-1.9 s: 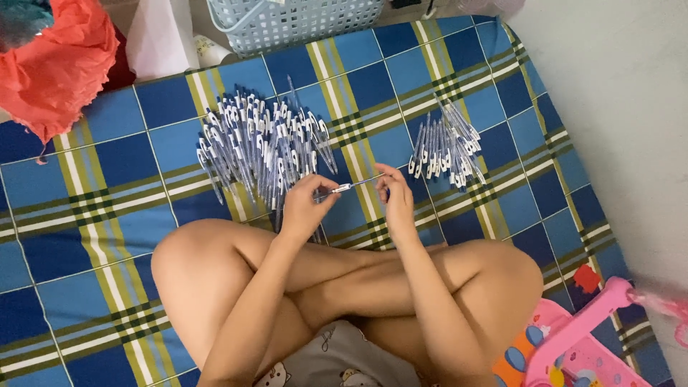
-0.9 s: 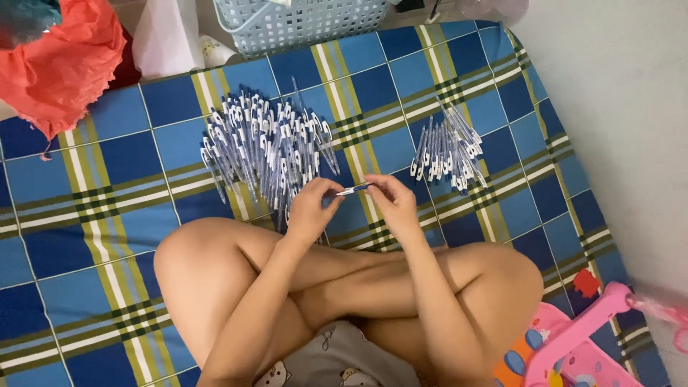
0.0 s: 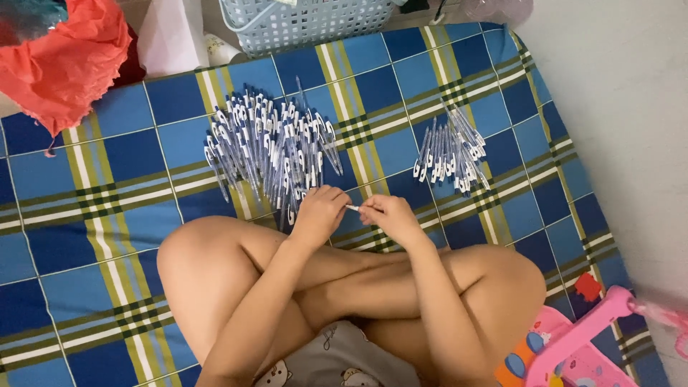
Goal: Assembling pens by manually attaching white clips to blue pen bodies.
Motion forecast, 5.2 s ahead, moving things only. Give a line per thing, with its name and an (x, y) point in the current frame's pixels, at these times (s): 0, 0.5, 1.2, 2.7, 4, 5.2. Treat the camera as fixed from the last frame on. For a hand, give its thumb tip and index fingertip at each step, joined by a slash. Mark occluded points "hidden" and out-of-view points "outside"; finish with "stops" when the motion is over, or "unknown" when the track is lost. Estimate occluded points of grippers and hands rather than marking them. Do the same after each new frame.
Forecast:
blue pen with white clip: (350, 207) (394, 179) (412, 174) stops
blue pen with white clip: hidden hidden (326, 197) (348, 197) (328, 199) (336, 195)
left hand: (344, 206)/(346, 205) (316, 200)/(303, 203) (332, 208)/(321, 210) (337, 196)/(341, 196) (326, 188)/(326, 177) (339, 200)/(344, 189)
right hand: (361, 210)/(360, 209) (393, 200)/(401, 206) (362, 191)/(359, 190) (361, 187)/(356, 189) (393, 172)/(389, 181) (405, 167)/(398, 176)

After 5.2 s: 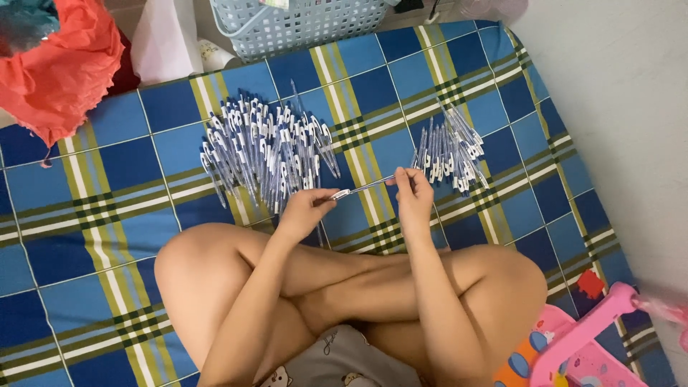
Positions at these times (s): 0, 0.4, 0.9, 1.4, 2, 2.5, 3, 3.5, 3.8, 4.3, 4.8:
blue pen with white clip: (331, 198) (334, 199) (339, 200) (334, 197) (344, 210) (381, 205) (415, 179) (404, 176) stops
blue pen with white clip: hidden hidden hidden hidden hidden hidden (317, 186) (336, 203) (342, 199) (342, 190) (337, 193)
left hand: (335, 203)/(340, 191) (336, 202)/(341, 191) (344, 206)/(349, 194) (339, 202)/(346, 191) (339, 210)/(347, 208) (322, 196)/(315, 193) (314, 209)/(305, 189) (338, 202)/(334, 189) (344, 206)/(347, 196) (342, 188)/(346, 189) (345, 196)/(346, 187)
right hand: (400, 168)/(393, 177) (393, 171)/(388, 178) (379, 177)/(369, 169) (366, 188)/(360, 178) (350, 213)/(352, 208) (379, 226)/(394, 233) (413, 194)/(425, 208) (351, 187)/(351, 186) (349, 184)/(353, 182) (366, 176)/(362, 174) (388, 171)/(382, 167)

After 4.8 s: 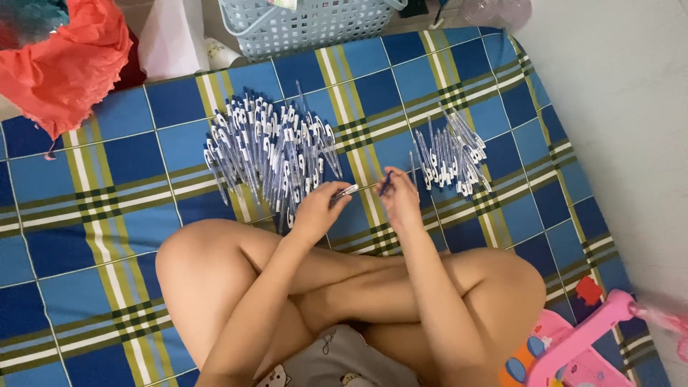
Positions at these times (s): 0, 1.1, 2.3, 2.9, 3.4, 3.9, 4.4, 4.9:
blue pen with white clip: (341, 193) (314, 188) (329, 193) (332, 195) (336, 196) (334, 194) (340, 198) (375, 187)
left hand: (349, 196)/(350, 188) (316, 189)/(322, 181) (339, 200)/(336, 182) (340, 201)/(341, 186) (341, 202)/(343, 188) (341, 200)/(341, 187) (334, 200)/(346, 193) (334, 198)/(337, 187)
right hand: (391, 173)/(386, 170) (389, 165)/(383, 171) (397, 162)/(389, 170) (372, 170)/(369, 172) (368, 172)/(359, 169) (354, 183)/(354, 177) (348, 194)/(351, 203) (380, 199)/(381, 196)

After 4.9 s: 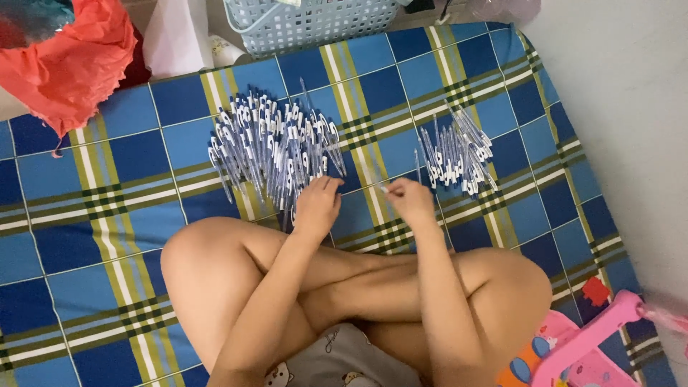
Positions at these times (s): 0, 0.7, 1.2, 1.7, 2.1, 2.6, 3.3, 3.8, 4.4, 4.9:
blue pen with white clip: (380, 185) (434, 167) (435, 178) (435, 178) (435, 178) (435, 178) hidden hidden hidden hidden
blue pen with white clip: hidden (329, 193) (359, 194) (349, 190) (348, 191) (346, 191) (339, 176) (323, 186) (329, 195) (331, 193)
left hand: (338, 195)/(342, 184) (329, 213)/(323, 189) (348, 220)/(355, 198) (344, 197)/(346, 192) (350, 198)/(351, 188) (348, 197)/(348, 188) (333, 172)/(337, 173) (325, 191)/(325, 183) (330, 182)/(332, 166) (336, 188)/(331, 167)
right hand: (385, 196)/(386, 193) (433, 181)/(435, 184) (370, 171)/(368, 174) (360, 174)/(362, 178) (364, 172)/(368, 179) (381, 172)/(375, 171) (360, 174)/(356, 176) (377, 165)/(379, 170) (378, 165)/(377, 162) (376, 167)/(375, 162)

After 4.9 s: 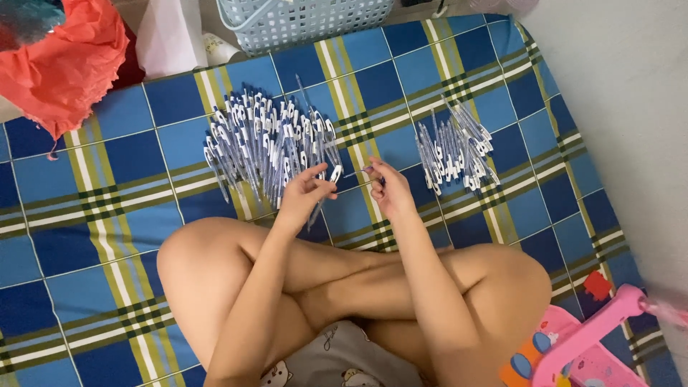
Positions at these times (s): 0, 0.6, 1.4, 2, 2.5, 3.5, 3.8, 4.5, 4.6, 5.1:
blue pen with white clip: (327, 190) (332, 190) (341, 188) (329, 185) (338, 191) (427, 155) (427, 152) hidden hidden hidden
blue pen with white clip: hidden hidden hidden hidden hidden hidden (308, 190) (348, 188) stops
left hand: (332, 185)/(326, 164) (337, 196)/(337, 184) (345, 199)/(344, 187) (332, 189)/(334, 179) (338, 195)/(342, 188) (309, 203)/(302, 186) (312, 204)/(295, 176) (347, 189)/(350, 184) stops
right hand: (372, 163)/(371, 158) (378, 157)/(378, 146) (361, 163)/(353, 158) (356, 175)/(355, 167) (352, 186)/(347, 186) (424, 173)/(428, 173) (423, 164)/(429, 163) (358, 174)/(359, 175) (361, 171)/(358, 171) (370, 164)/(364, 166)

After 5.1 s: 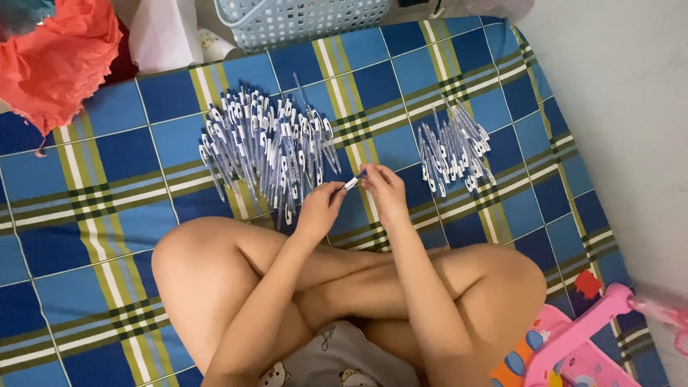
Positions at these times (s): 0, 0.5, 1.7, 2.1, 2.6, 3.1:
blue pen with white clip: (346, 187) (345, 194) (313, 164) (317, 179) (319, 195) (326, 189)
left hand: (342, 190)/(346, 187) (348, 197)/(350, 198) (310, 166)/(312, 162) (322, 186)/(319, 171) (320, 181)/(327, 167) (331, 194)/(330, 182)
right hand: (368, 165)/(362, 167) (394, 156)/(386, 154) (368, 164)/(365, 162) (377, 159)/(372, 165) (376, 157)/(374, 166) (387, 152)/(382, 164)

